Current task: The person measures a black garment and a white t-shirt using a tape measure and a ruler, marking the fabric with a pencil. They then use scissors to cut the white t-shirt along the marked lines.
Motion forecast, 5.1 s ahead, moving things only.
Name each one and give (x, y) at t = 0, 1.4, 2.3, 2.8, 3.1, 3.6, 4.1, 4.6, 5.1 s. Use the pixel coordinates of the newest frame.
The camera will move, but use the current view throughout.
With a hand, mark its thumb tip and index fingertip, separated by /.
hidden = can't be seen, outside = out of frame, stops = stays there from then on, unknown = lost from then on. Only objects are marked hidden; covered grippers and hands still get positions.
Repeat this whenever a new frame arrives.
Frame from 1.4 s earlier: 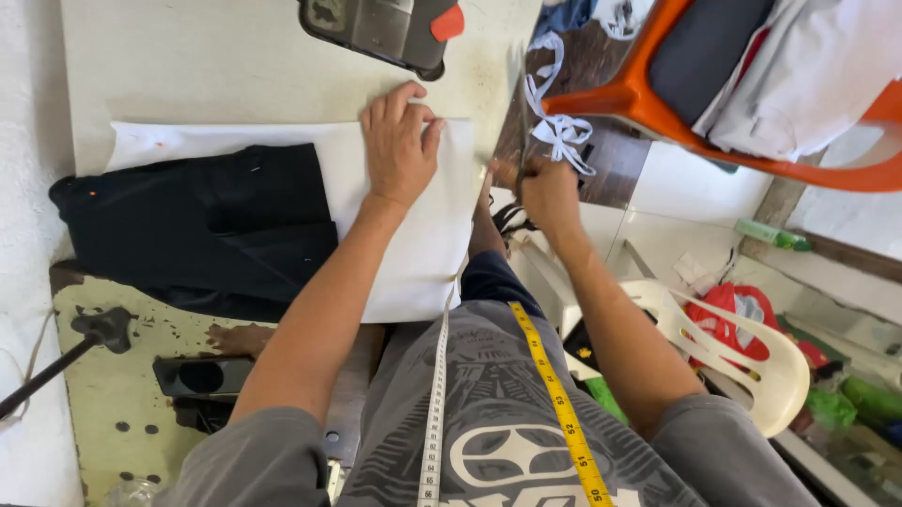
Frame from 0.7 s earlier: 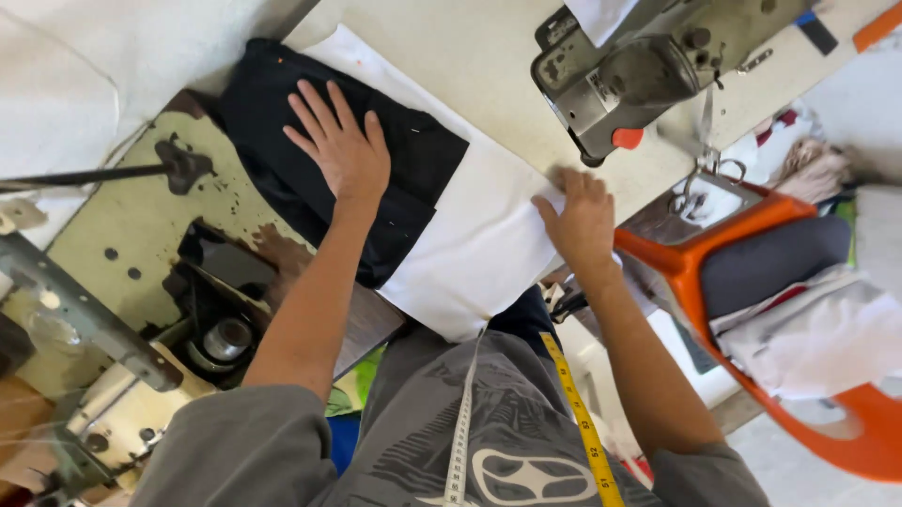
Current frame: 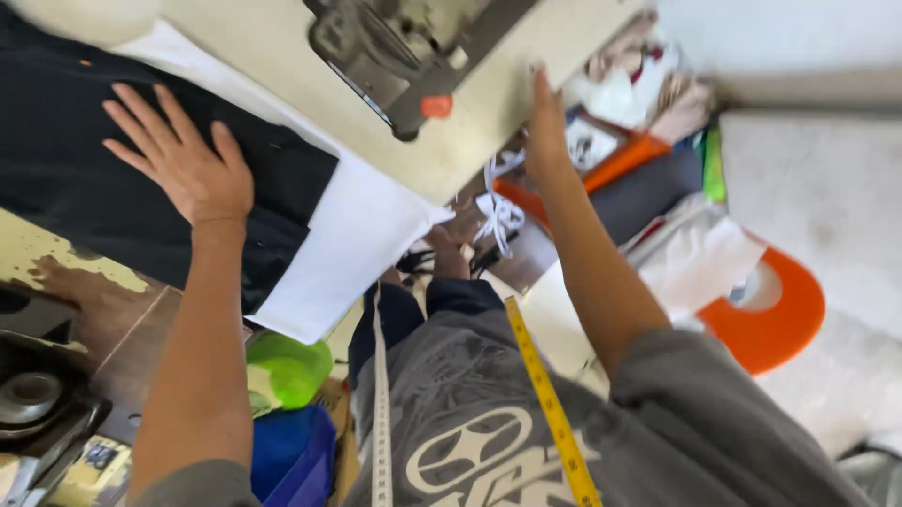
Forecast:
metal scissors: (535, 119) (535, 119) (437, 94) (437, 105) (461, 151) (508, 198) (521, 135) (523, 30) (524, 28)
black garment: (155, 176) (154, 201) hidden hidden (140, 321) (140, 321) (190, 196) (237, 175) (272, 180)
white t-shirt with crown logo: (345, 239) (299, 194) stops
left hand: (215, 118)/(155, 81) (308, 194)/(266, 167) (434, 108)/(437, 96) (425, 122)/(427, 112) (463, 164)/(452, 155) (514, 192)/(507, 178) (374, 215)/(358, 197) (332, 225)/(290, 222) (448, 305)/(445, 291)
right hand: (542, 70)/(546, 76) (588, 246)/(597, 242) (576, 194)/(589, 193) (578, 198)/(591, 196) (570, 184)/(581, 179) (522, 238)/(497, 217) (523, 158)/(524, 172) (523, 59)/(533, 27) (355, 210)/(351, 175)

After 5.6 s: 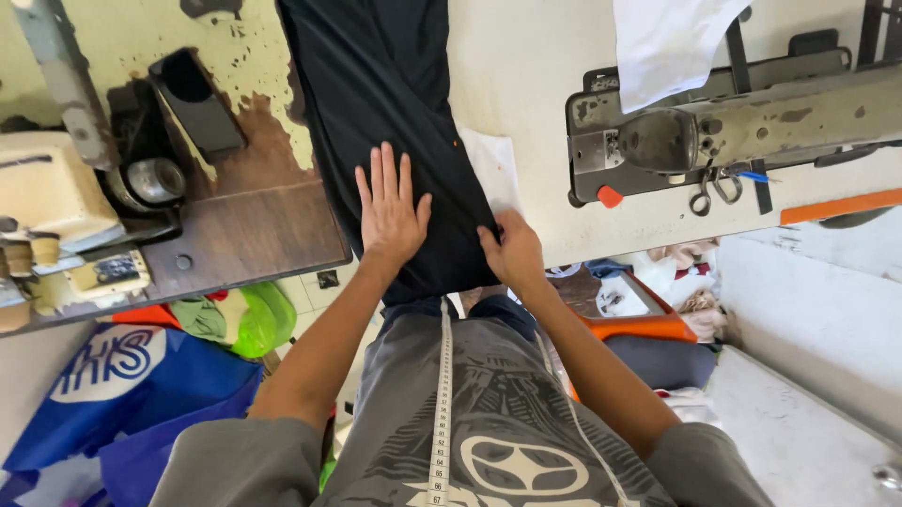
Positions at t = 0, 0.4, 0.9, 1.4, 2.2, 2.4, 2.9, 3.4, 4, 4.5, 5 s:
black garment: (395, 141) (395, 153) (387, 159) (430, 145) (494, 120) (478, 121) (466, 149) (466, 157) (473, 158) (496, 160) (485, 145)
left hand: (429, 194)/(406, 154) (415, 103)/(389, 59) outside outside (445, 126)/(431, 122) (394, 100)/(387, 95) (384, 177)/(392, 191) (391, 210)/(392, 220) (386, 208)/(385, 215) (482, 140)/(468, 96) (451, 177)/(432, 135)
right hand: (482, 229)/(494, 226) (464, 231)/(465, 234) (468, 233)/(467, 233) (510, 226)/(507, 232) (555, 205)/(556, 207) (553, 231)/(556, 232) (550, 177)/(547, 183) (547, 215)/(553, 218) (553, 212)/(559, 216) (551, 206)/(565, 209) (549, 179)/(566, 181)

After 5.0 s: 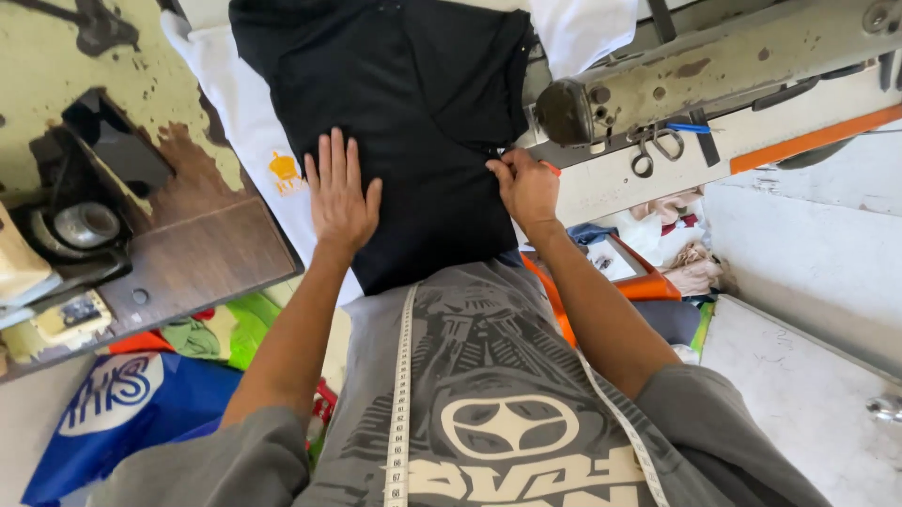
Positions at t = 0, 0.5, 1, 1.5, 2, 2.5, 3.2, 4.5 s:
black garment: (409, 141) (385, 140) stops
yellow and white tape measure: (404, 373) (404, 373) (455, 279) (420, 266) (422, 270) (387, 248) (392, 247) (457, 173)
left hand: (380, 178)/(353, 139) (360, 255)/(355, 277) (459, 281)/(457, 284) (377, 232)/(370, 215) (357, 235)/(337, 215) (348, 232)/(329, 208) (351, 234)/(334, 204) (356, 228)/(336, 199)
right hand: (487, 164)/(505, 163) (511, 258)/(525, 272) (482, 161)/(464, 156) (445, 182)/(433, 187) (418, 198)/(418, 204) (362, 191)/(363, 189) (361, 186)/(364, 193) (497, 171)/(492, 167)

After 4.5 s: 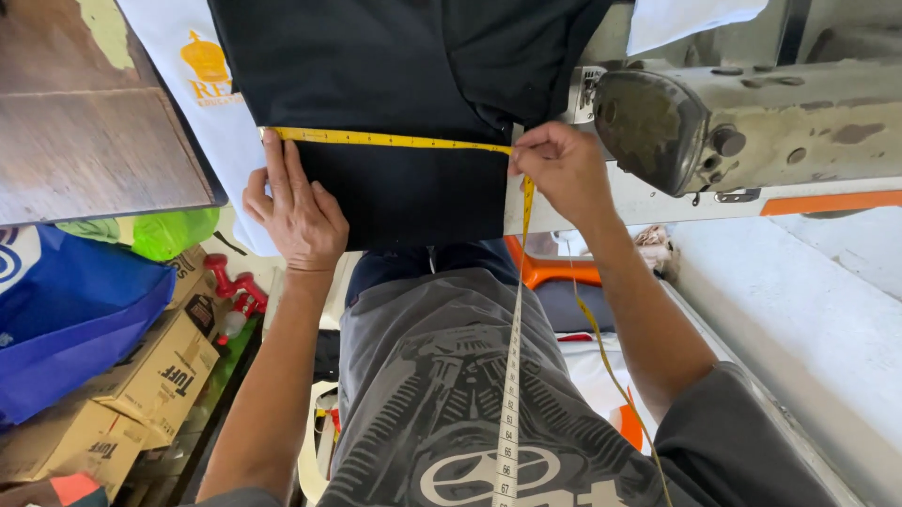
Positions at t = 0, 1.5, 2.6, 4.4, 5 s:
white t-shirt with crown logo: (204, 99) (204, 99) (204, 99) (275, 126) (278, 74)
yellow and white tape measure: (465, 145) (463, 149) (464, 152) (362, 219) (362, 219)
left hand: (314, 183)/(290, 137) (314, 182)/(291, 139) (317, 181)/(294, 137) (268, 95)/(225, 39) (335, 79)/(293, 10)
right hand: (516, 157)/(512, 148) (500, 144)/(509, 151) (521, 147)/(521, 152) unknown

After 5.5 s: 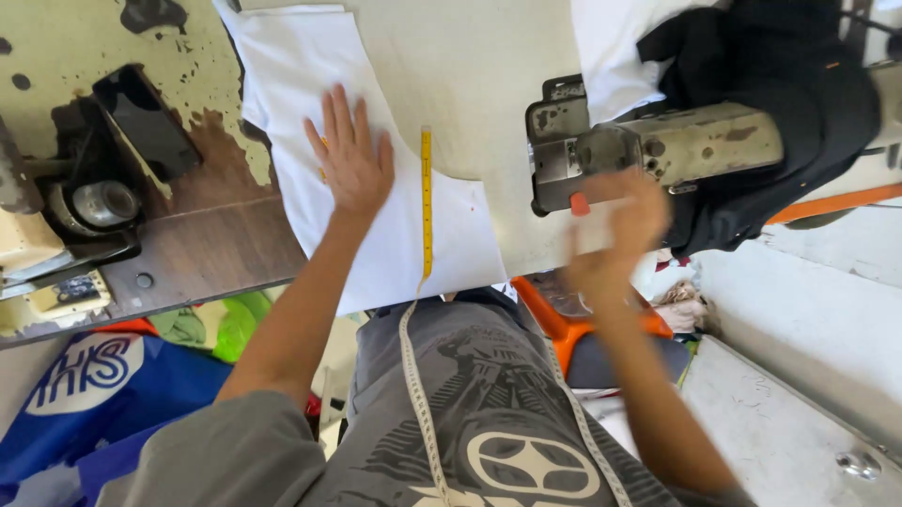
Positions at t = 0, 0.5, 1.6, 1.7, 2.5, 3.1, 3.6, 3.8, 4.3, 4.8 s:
white t-shirt with crown logo: (366, 183) (418, 164) (401, 150) stops
yellow and white tape measure: (426, 275) (426, 275) (381, 231) (382, 226) (394, 217) (358, 163) (352, 165) stops
left hand: (384, 132)/(362, 99) (442, 16)/(426, 26) (416, 149)/(409, 151) (409, 137)/(401, 141) (449, 144)/(443, 146) (306, 138)/(302, 148) (297, 140)/(295, 147) (294, 140)/(290, 146) (311, 139)/(288, 150) (309, 138)/(284, 149)
right hand: (577, 225)/(621, 206) (476, 251)/(477, 225) (491, 211)/(492, 178) (490, 210)/(493, 176) (475, 187)/(493, 151) (477, 182)/(492, 148) (473, 177)/(481, 144) (476, 181)/(486, 148) (340, 197)/(358, 153) (441, 179)/(481, 146)

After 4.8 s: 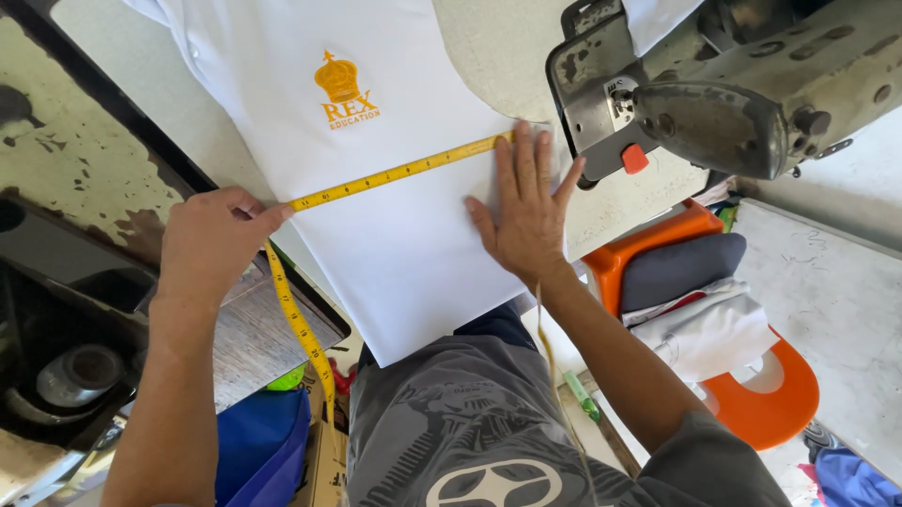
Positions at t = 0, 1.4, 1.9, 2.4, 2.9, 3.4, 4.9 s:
white t-shirt with crown logo: (388, 162) (388, 162) (388, 162) (388, 162) (388, 162) (388, 162) (410, 155)
yellow and white tape measure: (338, 192) (345, 190) (344, 191) (347, 190) (338, 191) (331, 189) (403, 173)
left hand: (288, 207)/(262, 227) (290, 207)/(261, 230) (291, 209)/(262, 228) (290, 209)/(272, 212) (281, 208)/(271, 209) (276, 212)/(269, 214) (383, 162)/(357, 102)
right hand: (466, 197)/(504, 136) (547, 152)/(558, 163) (546, 138)/(572, 118) (491, 179)/(510, 138) (495, 174)/(519, 131) (491, 176)/(515, 132) (435, 213)/(452, 160)

